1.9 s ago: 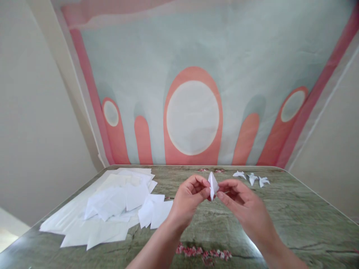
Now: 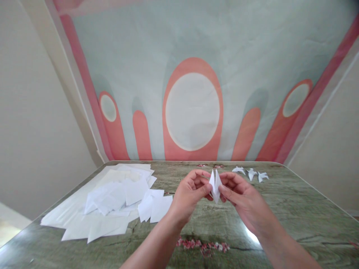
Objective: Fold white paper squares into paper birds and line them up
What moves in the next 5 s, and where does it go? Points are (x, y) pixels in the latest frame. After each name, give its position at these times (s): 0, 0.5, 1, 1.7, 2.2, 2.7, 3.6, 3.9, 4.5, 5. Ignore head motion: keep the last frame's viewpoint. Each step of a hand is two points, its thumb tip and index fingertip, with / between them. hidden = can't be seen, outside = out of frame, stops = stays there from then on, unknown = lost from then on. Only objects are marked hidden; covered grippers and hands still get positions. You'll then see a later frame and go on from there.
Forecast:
left hand: (214, 185)/(210, 179) (214, 186)/(207, 175) (214, 187)/(209, 184) (213, 185)/(210, 183) (218, 189)/(211, 185) (216, 186)/(211, 183) (214, 187)/(212, 183) (216, 190)/(211, 191) (212, 183)/(209, 186) (217, 188)/(215, 193)
right hand: (219, 185)/(218, 179) (219, 187)/(219, 181) (218, 188)/(220, 186) (217, 192)/(214, 191) (219, 186)/(217, 185) (221, 191)/(217, 189) (219, 185)/(217, 190) (218, 187)/(217, 191) (219, 184)/(213, 183) (217, 188)/(215, 189)

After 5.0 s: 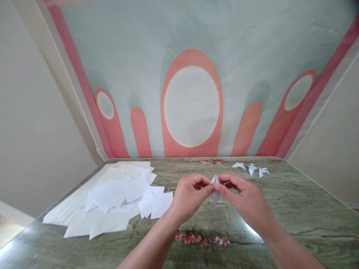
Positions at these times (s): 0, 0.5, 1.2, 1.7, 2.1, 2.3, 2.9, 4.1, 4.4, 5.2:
folded white paper bird: (215, 187) (217, 183) (219, 183) (213, 178) (211, 177) (213, 179) (214, 179) (213, 180) (213, 183) (213, 180)
left hand: (216, 184)/(214, 190) (219, 188)/(215, 196) (216, 186)/(214, 183) (210, 182)/(208, 176) (213, 182)/(207, 177) (214, 183)/(210, 182) (220, 188)/(218, 184) (211, 178)/(208, 186) (215, 182)/(207, 187) (212, 183)/(209, 184)
right hand: (216, 184)/(215, 185) (217, 183)/(216, 186) (219, 181)/(219, 182) (217, 184)/(211, 174) (217, 183)/(211, 176) (219, 182)/(214, 175) (216, 182)/(219, 183) (214, 184)/(213, 188) (214, 183)/(212, 184) (217, 182)/(215, 183)

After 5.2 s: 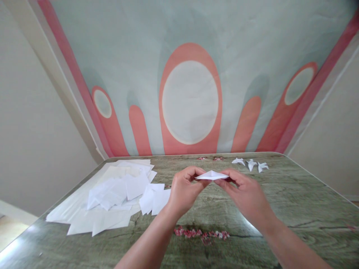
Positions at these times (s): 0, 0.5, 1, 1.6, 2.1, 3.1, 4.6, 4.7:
folded white paper bird: (212, 176) (216, 179) (213, 179) (210, 176) (210, 179) (210, 179) (213, 182) (214, 183)
left hand: (211, 179)/(208, 180) (213, 179)/(211, 180) (215, 181)/(212, 183) (212, 178)/(208, 182) (212, 179)/(209, 181) (214, 181)/(211, 183) (217, 181)/(217, 186) (217, 181)/(217, 188)
right hand: (216, 178)/(214, 179) (214, 182)/(214, 184) (217, 178)/(218, 184) (214, 179)/(215, 184) (211, 182)/(212, 190) (215, 182)/(219, 193) (217, 179)/(217, 181) (217, 179)/(217, 181)

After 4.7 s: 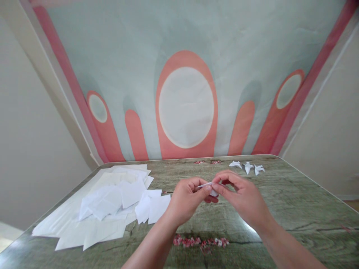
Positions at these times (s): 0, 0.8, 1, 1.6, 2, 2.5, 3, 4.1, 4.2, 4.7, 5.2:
left hand: (215, 187)/(215, 194) (211, 184)/(212, 190) (210, 184)/(212, 189) (211, 182)/(210, 187) (213, 183)/(213, 189) (213, 182)/(211, 187) (213, 183)/(210, 187) (213, 185)/(210, 189) stops
right hand: (214, 184)/(214, 187) (214, 187)/(210, 189) (214, 188)/(210, 189) (213, 182)/(210, 183) (212, 185)/(211, 182) (211, 184)/(209, 181) (213, 184)/(212, 179) (215, 184)/(213, 184) (215, 183)/(213, 185) (212, 185)/(210, 187) (211, 186)/(213, 192)

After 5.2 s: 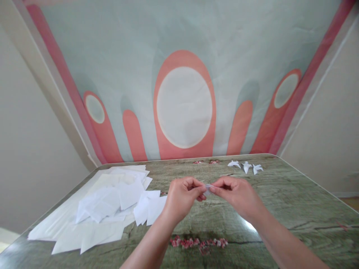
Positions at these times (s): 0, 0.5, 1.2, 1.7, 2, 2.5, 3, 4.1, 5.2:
folded white paper bird: (207, 189) (209, 187) (210, 177) (216, 184) (217, 181) (220, 193) (223, 198) (226, 200) (222, 196)
left hand: (207, 187)/(206, 191) (208, 186)/(207, 186) (210, 181)/(205, 173) (222, 190)/(220, 191) (226, 187)/(223, 186) (223, 191)/(226, 197) (228, 197)/(230, 205) (225, 194)/(227, 203) (222, 193)/(224, 202)
right hand: (209, 187)/(211, 193) (212, 185)/(212, 191) (221, 184)/(219, 172) (223, 187)/(222, 189) (227, 183)/(224, 183) (227, 191)/(225, 193) (225, 194)/(221, 193) (230, 193)/(222, 195) (223, 192)/(221, 195)

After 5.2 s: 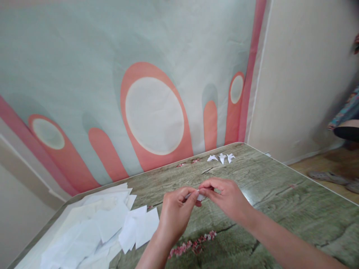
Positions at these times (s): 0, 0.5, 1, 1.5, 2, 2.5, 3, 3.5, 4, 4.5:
folded white paper bird: (200, 195) (198, 182) (197, 186) (195, 188) (196, 189) (197, 190) (196, 191) (195, 193) (197, 194) (198, 195)
left hand: (199, 192)/(203, 200) (192, 184)/(196, 185) (198, 189)/(200, 194) (203, 191)/(204, 190) (203, 192)/(204, 192) (203, 191)/(205, 192) (202, 192)/(205, 195) (204, 195)/(207, 201) (204, 193)/(207, 200) (200, 192)/(202, 199)
right hand: (200, 190)/(199, 194) (200, 189)/(198, 187) (205, 186)/(201, 179) (206, 187)/(204, 187) (203, 190)/(204, 189) (203, 190)/(203, 188) (204, 191)/(205, 190) (202, 192)/(202, 193) (202, 191)/(200, 193) (202, 191)/(197, 194)

